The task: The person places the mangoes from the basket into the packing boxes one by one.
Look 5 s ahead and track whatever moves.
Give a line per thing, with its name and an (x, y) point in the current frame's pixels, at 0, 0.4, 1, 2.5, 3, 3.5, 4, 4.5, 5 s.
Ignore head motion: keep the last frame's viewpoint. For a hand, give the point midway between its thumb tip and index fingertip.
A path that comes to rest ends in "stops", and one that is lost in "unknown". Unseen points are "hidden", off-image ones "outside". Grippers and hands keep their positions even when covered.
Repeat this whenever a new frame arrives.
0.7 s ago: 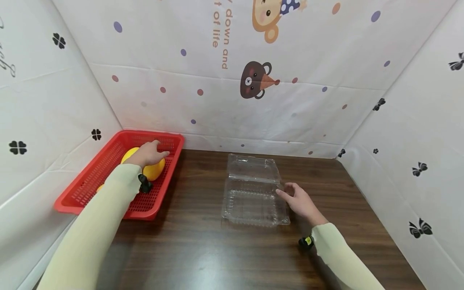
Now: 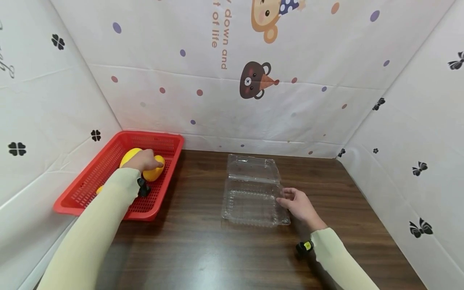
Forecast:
small yellow mango: (154, 168) (153, 169) (155, 167) (160, 162) (161, 157) (162, 154) (171, 155) (191, 160) (207, 170)
left hand: (159, 166) (156, 170) (156, 168) (161, 166) (159, 159) (158, 155) (168, 157) (187, 162) (204, 171)

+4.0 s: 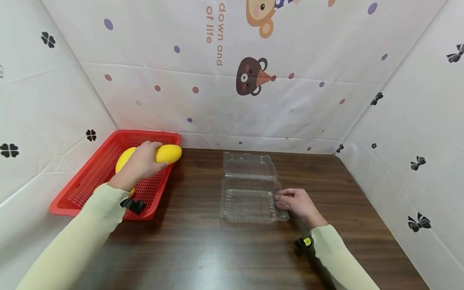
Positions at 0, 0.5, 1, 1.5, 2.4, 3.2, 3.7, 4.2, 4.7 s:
small yellow mango: (167, 154) (187, 159) (203, 169) (222, 182) (241, 200) (245, 207) (244, 209) stops
left hand: (164, 156) (184, 160) (201, 170) (220, 183) (241, 199) (245, 206) (243, 208) stops

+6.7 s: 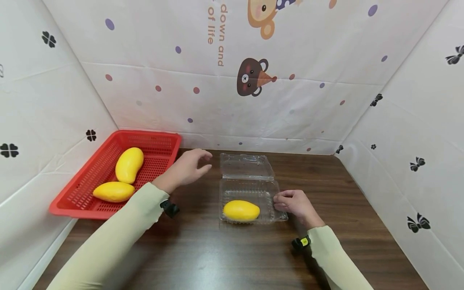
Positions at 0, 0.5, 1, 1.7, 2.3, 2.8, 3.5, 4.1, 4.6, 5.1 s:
large yellow mango: (128, 164) (128, 164) (128, 164) (128, 164) (134, 163) (134, 161) (133, 162) (133, 161) (134, 160) (138, 157)
left hand: (212, 163) (185, 150) (170, 147) (151, 157) (140, 160) (131, 161) (127, 161) (127, 163) (133, 167) (133, 162)

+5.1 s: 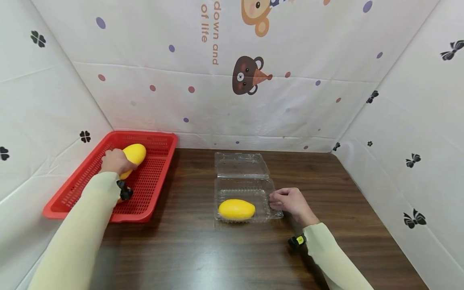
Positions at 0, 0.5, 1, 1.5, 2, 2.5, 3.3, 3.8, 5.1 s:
large yellow mango: (131, 158) (137, 154) (144, 149) (161, 143) (188, 150) (216, 166) (240, 180) (245, 186) (243, 188)
left hand: (128, 163) (134, 160) (139, 152) (155, 148) (182, 153) (211, 168) (235, 180) (240, 186) (236, 188)

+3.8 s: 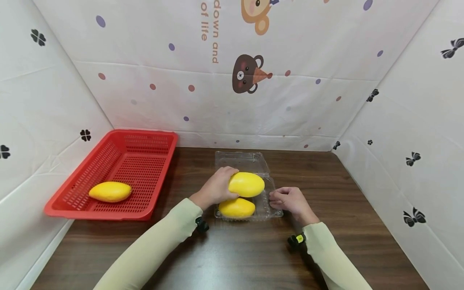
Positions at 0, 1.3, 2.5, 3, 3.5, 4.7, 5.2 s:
left hand: (240, 185) (236, 186) (230, 188) (221, 190) (209, 188) (170, 170) (148, 175)

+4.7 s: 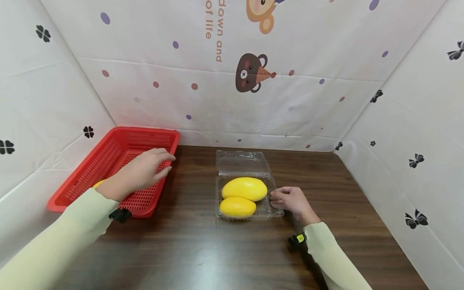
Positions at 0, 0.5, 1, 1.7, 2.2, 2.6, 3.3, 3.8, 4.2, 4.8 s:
slender yellow mango: (99, 184) (99, 184) (99, 184) (99, 184) (113, 189) (113, 188) (119, 185) (119, 186) (125, 181) (133, 172)
left hand: (172, 168) (150, 172) (142, 184) (132, 188) (119, 190) (112, 190) (122, 185) (117, 188) (124, 183) (133, 173)

